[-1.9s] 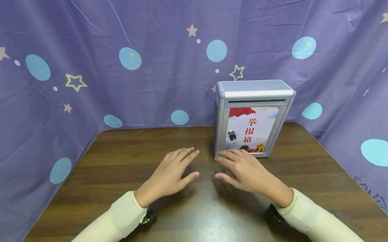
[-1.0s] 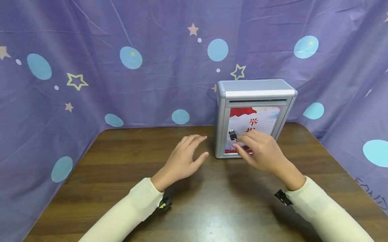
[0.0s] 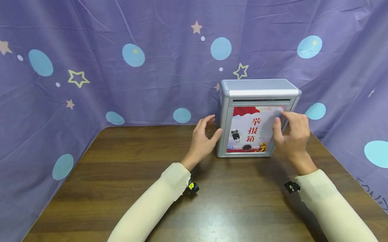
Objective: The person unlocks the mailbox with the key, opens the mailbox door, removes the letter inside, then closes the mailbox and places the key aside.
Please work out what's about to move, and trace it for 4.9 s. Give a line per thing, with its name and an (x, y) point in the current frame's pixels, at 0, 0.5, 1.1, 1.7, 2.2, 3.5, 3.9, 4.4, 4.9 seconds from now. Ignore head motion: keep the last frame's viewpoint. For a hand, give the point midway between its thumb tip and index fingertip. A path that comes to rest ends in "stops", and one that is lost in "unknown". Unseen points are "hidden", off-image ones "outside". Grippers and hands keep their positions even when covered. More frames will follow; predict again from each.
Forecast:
silver metal mailbox: (256, 119) (256, 119) (256, 119) (257, 120) (258, 120) (230, 115) (218, 116) (211, 116) (210, 117)
left hand: (214, 122) (216, 123) (219, 124) (220, 123) (218, 122) (192, 118) (182, 121) (176, 120) (176, 121)
right hand: (276, 115) (288, 111) (282, 113) (280, 116) (282, 116) (255, 110) (242, 110) (234, 109) (233, 110)

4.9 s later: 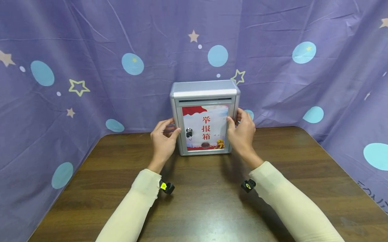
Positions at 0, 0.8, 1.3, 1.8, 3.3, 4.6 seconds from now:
right hand: (227, 113) (229, 113) (227, 115) (206, 121) (180, 133) (180, 137)

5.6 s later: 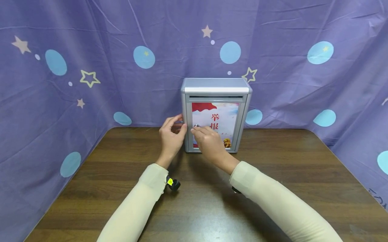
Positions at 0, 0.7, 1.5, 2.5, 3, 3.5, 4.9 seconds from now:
black-headed keys on a ring: (196, 128) (196, 129) (196, 129) (197, 133) (200, 139) (206, 144) (219, 152)
right hand: (188, 132) (189, 130) (189, 130) (192, 136) (196, 143) (201, 148) (216, 155)

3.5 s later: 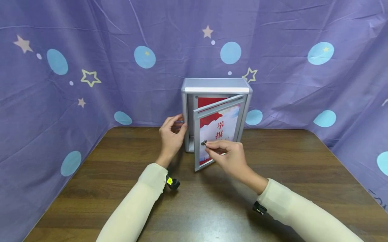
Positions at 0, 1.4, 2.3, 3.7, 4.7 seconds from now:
black-headed keys on a ring: (206, 144) (219, 152) (233, 156) (254, 157) (256, 158)
left hand: (180, 119) (180, 120) (180, 120) (179, 120) (201, 127)
right hand: (201, 148) (216, 154) (231, 158) (251, 159) (253, 160)

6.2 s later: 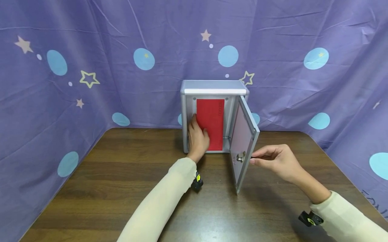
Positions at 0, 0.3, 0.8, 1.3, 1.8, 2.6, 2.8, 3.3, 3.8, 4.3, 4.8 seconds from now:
red envelope: (210, 124) (211, 124) (212, 124) (215, 125) (217, 127) (207, 129) (203, 128) (190, 119) (164, 109) (155, 112) (157, 123)
left hand: (195, 121) (196, 123) (199, 126) (201, 128) (201, 128) (190, 128) (187, 126) (172, 119) (147, 113) (139, 114) (143, 122)

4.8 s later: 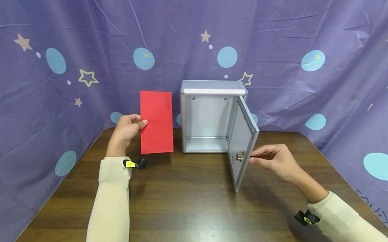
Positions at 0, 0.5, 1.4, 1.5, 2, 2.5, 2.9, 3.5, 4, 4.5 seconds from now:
red envelope: (157, 122) (158, 132) (158, 144) (158, 145) (158, 148) (158, 149) stops
left hand: (143, 122) (145, 131) (145, 140) (145, 140) (145, 142) (145, 144) (145, 143) (150, 132) (156, 126) (167, 123)

